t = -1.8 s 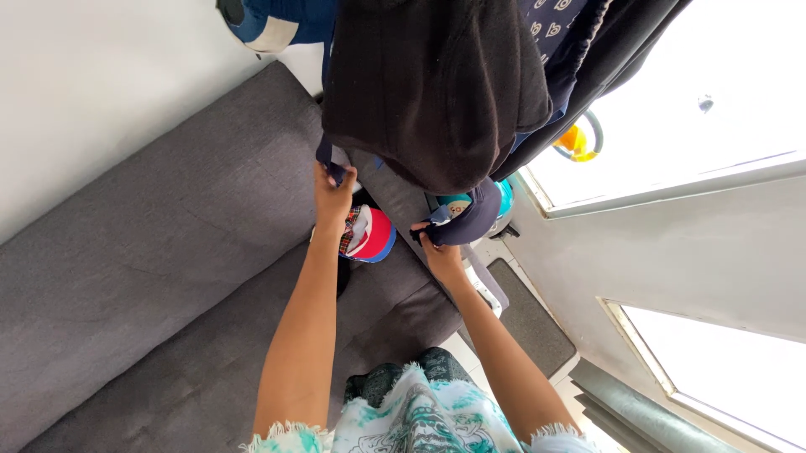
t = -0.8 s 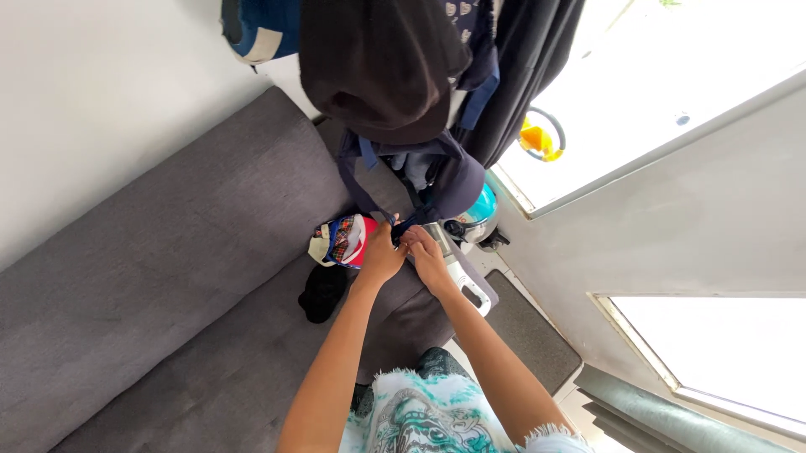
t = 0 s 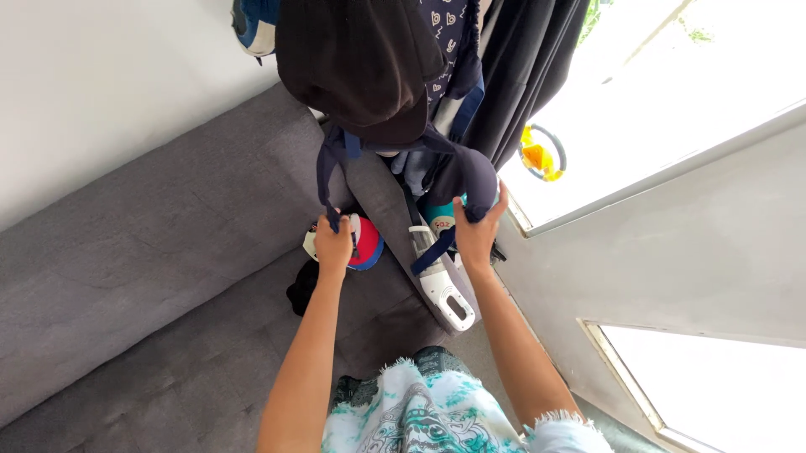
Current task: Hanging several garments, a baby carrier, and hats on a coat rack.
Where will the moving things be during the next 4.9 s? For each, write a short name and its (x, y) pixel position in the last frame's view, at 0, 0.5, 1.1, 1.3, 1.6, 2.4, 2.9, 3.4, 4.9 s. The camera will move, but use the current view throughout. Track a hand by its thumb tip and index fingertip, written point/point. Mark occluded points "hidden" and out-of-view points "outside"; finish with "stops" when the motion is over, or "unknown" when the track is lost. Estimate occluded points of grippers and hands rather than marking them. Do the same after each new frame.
navy patterned baby carrier: (441, 63) (439, 53) (445, 52) (450, 67) (451, 94) (442, 107) (439, 89) (428, 87) (439, 116)
left hand: (345, 216)/(341, 214) (346, 208)/(328, 194) (388, 214)/(378, 181) (367, 230)/(366, 201) (350, 229)/(357, 206) (342, 199)/(330, 179) (373, 168)/(354, 151) (377, 137)/(367, 127) (355, 204)/(342, 189)
right hand: (456, 200)/(500, 183) (440, 212)/(459, 199) (408, 236)/(413, 214) (423, 189)/(427, 171) (427, 182)/(423, 183) (462, 214)/(470, 191) (469, 194)/(482, 179) (483, 150)/(494, 132) (441, 207)/(441, 201)

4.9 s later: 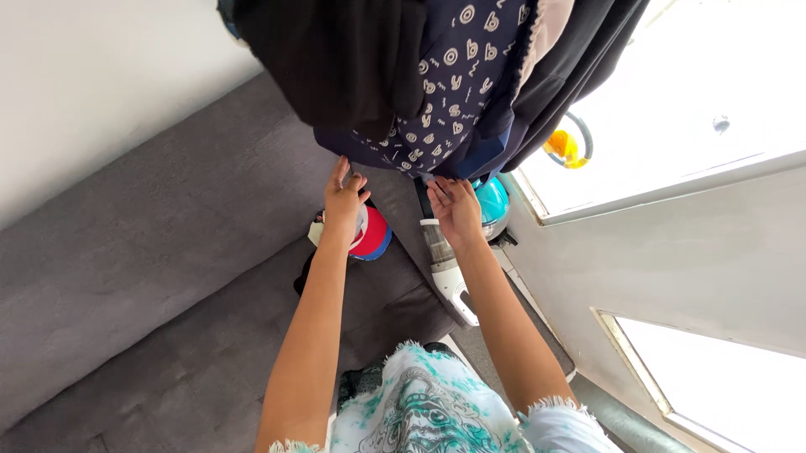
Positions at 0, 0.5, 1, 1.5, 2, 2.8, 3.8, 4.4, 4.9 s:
navy patterned baby carrier: (456, 78) (479, 99) stops
black cap with metal buckle: (304, 277) (304, 277) (304, 277) (304, 277) (330, 272) (338, 312) (396, 313) (403, 204) (385, 75)
left hand: (357, 176)/(344, 158) (348, 224)/(336, 204) (322, 303)/(317, 290) (328, 314)/(323, 304) (323, 320)/(319, 308) (295, 299)/(303, 282) (379, 315)/(380, 289) (366, 189)/(366, 166) outside
right hand: (451, 182)/(451, 176) (418, 221)/(418, 205) (360, 273)/(357, 268) (328, 278)/(327, 265) (332, 267)/(330, 263) (366, 315)/(347, 305) (394, 296)/(392, 278) (422, 169)/(416, 151) outside

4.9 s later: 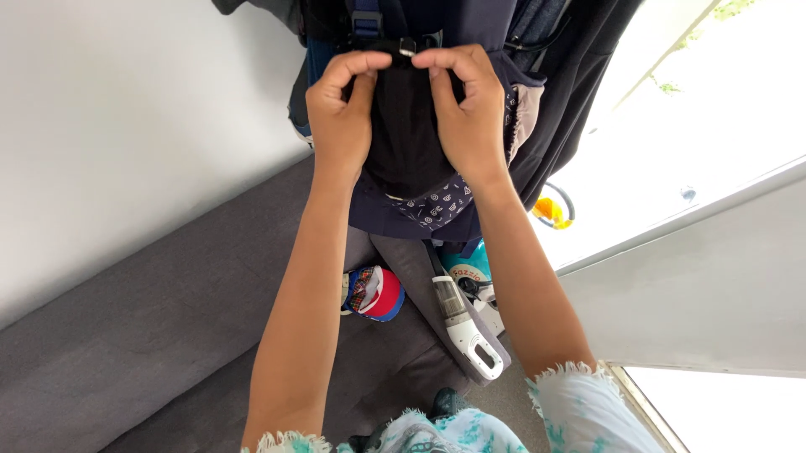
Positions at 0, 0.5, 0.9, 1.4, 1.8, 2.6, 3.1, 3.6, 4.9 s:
black cap with metal buckle: (405, 132) (420, 142) (423, 137) (430, 112) (424, 110) (443, 104) stops
red multicolored plaid cap: (375, 292) (375, 292) (375, 292) (375, 292) (375, 292) (375, 292) (375, 292) (375, 292) (348, 330)
left hand: (372, 69)/(387, 64) (392, 95)/(400, 68) (415, 142)/(394, 96) (417, 104)/(404, 63) (408, 102)/(398, 62) (380, 227)/(366, 198) (340, 321)/(329, 305) (336, 336)/(332, 329) (339, 334)/(343, 330)
right hand: (435, 65)/(422, 60) (444, 87)/(436, 67) (449, 123)/(451, 72) (454, 82)/(448, 33) (455, 86)/(451, 38) (444, 213)/(454, 185) (378, 308)/(376, 293) (366, 302)/(365, 288) (351, 347)/(348, 340)

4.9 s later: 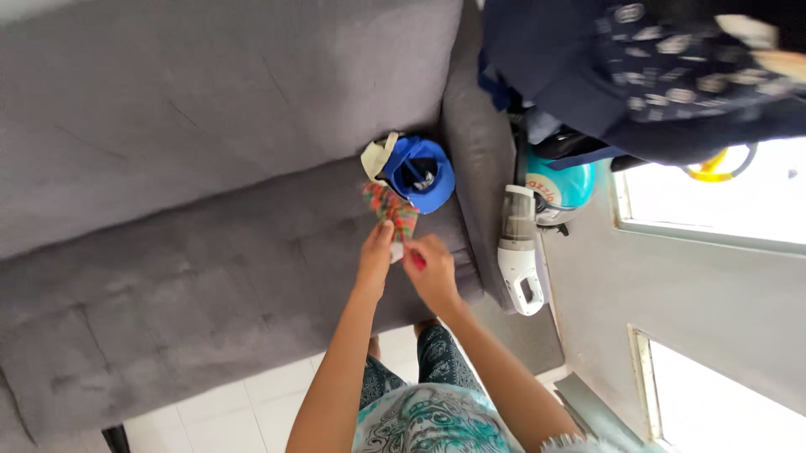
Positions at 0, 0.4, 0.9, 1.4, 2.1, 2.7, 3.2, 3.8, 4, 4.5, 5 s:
red multicolored plaid cap: (393, 216) (387, 204) (446, 205) (497, 263) (644, 263) (703, 288) (785, 246) outside outside outside outside
left hand: (390, 226)/(394, 219) (380, 231)/(372, 201) (455, 281)/(471, 276) (638, 362)/(675, 380) outside outside outside outside unknown
right hand: (407, 253)/(408, 245) (411, 312)/(412, 305) (509, 308)/(541, 274) (664, 374)/(650, 327) outside outside outside outside outside unknown

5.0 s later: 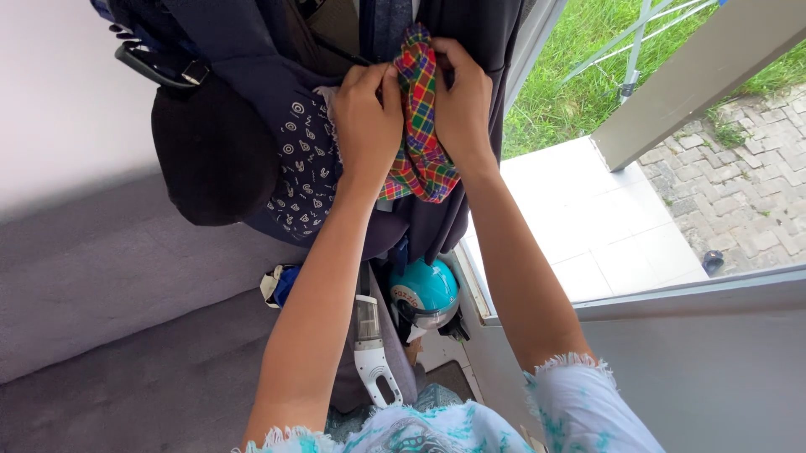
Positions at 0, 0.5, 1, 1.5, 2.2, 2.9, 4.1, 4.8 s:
red multicolored plaid cap: (419, 120) (419, 117) (426, 117) (432, 137) (444, 136) (412, 219) stops
blue baseball cap: (287, 283) (287, 283) (287, 283) (287, 283) (287, 283) (287, 283) (287, 283) (261, 308)
left hand: (393, 70)/(395, 67) (386, 48)/(390, 48) (394, 45)/(395, 41) (398, 76)/(408, 56) (421, 143)/(410, 106) (356, 284)/(353, 256) (236, 371)/(232, 359) (247, 371)/(245, 361)
right hand: (437, 61)/(432, 42) (440, 53)/(438, 47) (458, 32)/(439, 30) (445, 68)/(435, 60) (466, 86)/(458, 68) (417, 257)/(438, 229) (264, 344)/(266, 334) (270, 326)/(271, 318)

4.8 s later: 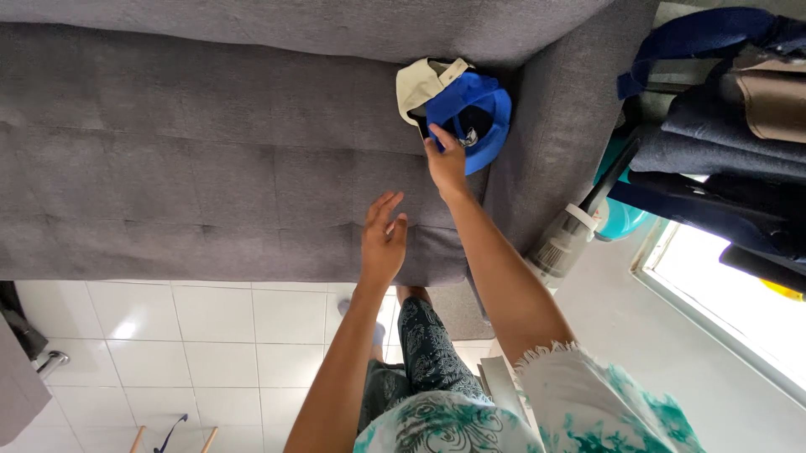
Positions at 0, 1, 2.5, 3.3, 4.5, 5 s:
blue baseball cap: (470, 120) (452, 330) outside hidden hidden hidden
left hand: (403, 215)/(403, 194) (439, 317)/(458, 292) unknown
right hand: (426, 138)/(430, 124) (550, 377)/(573, 356) unknown

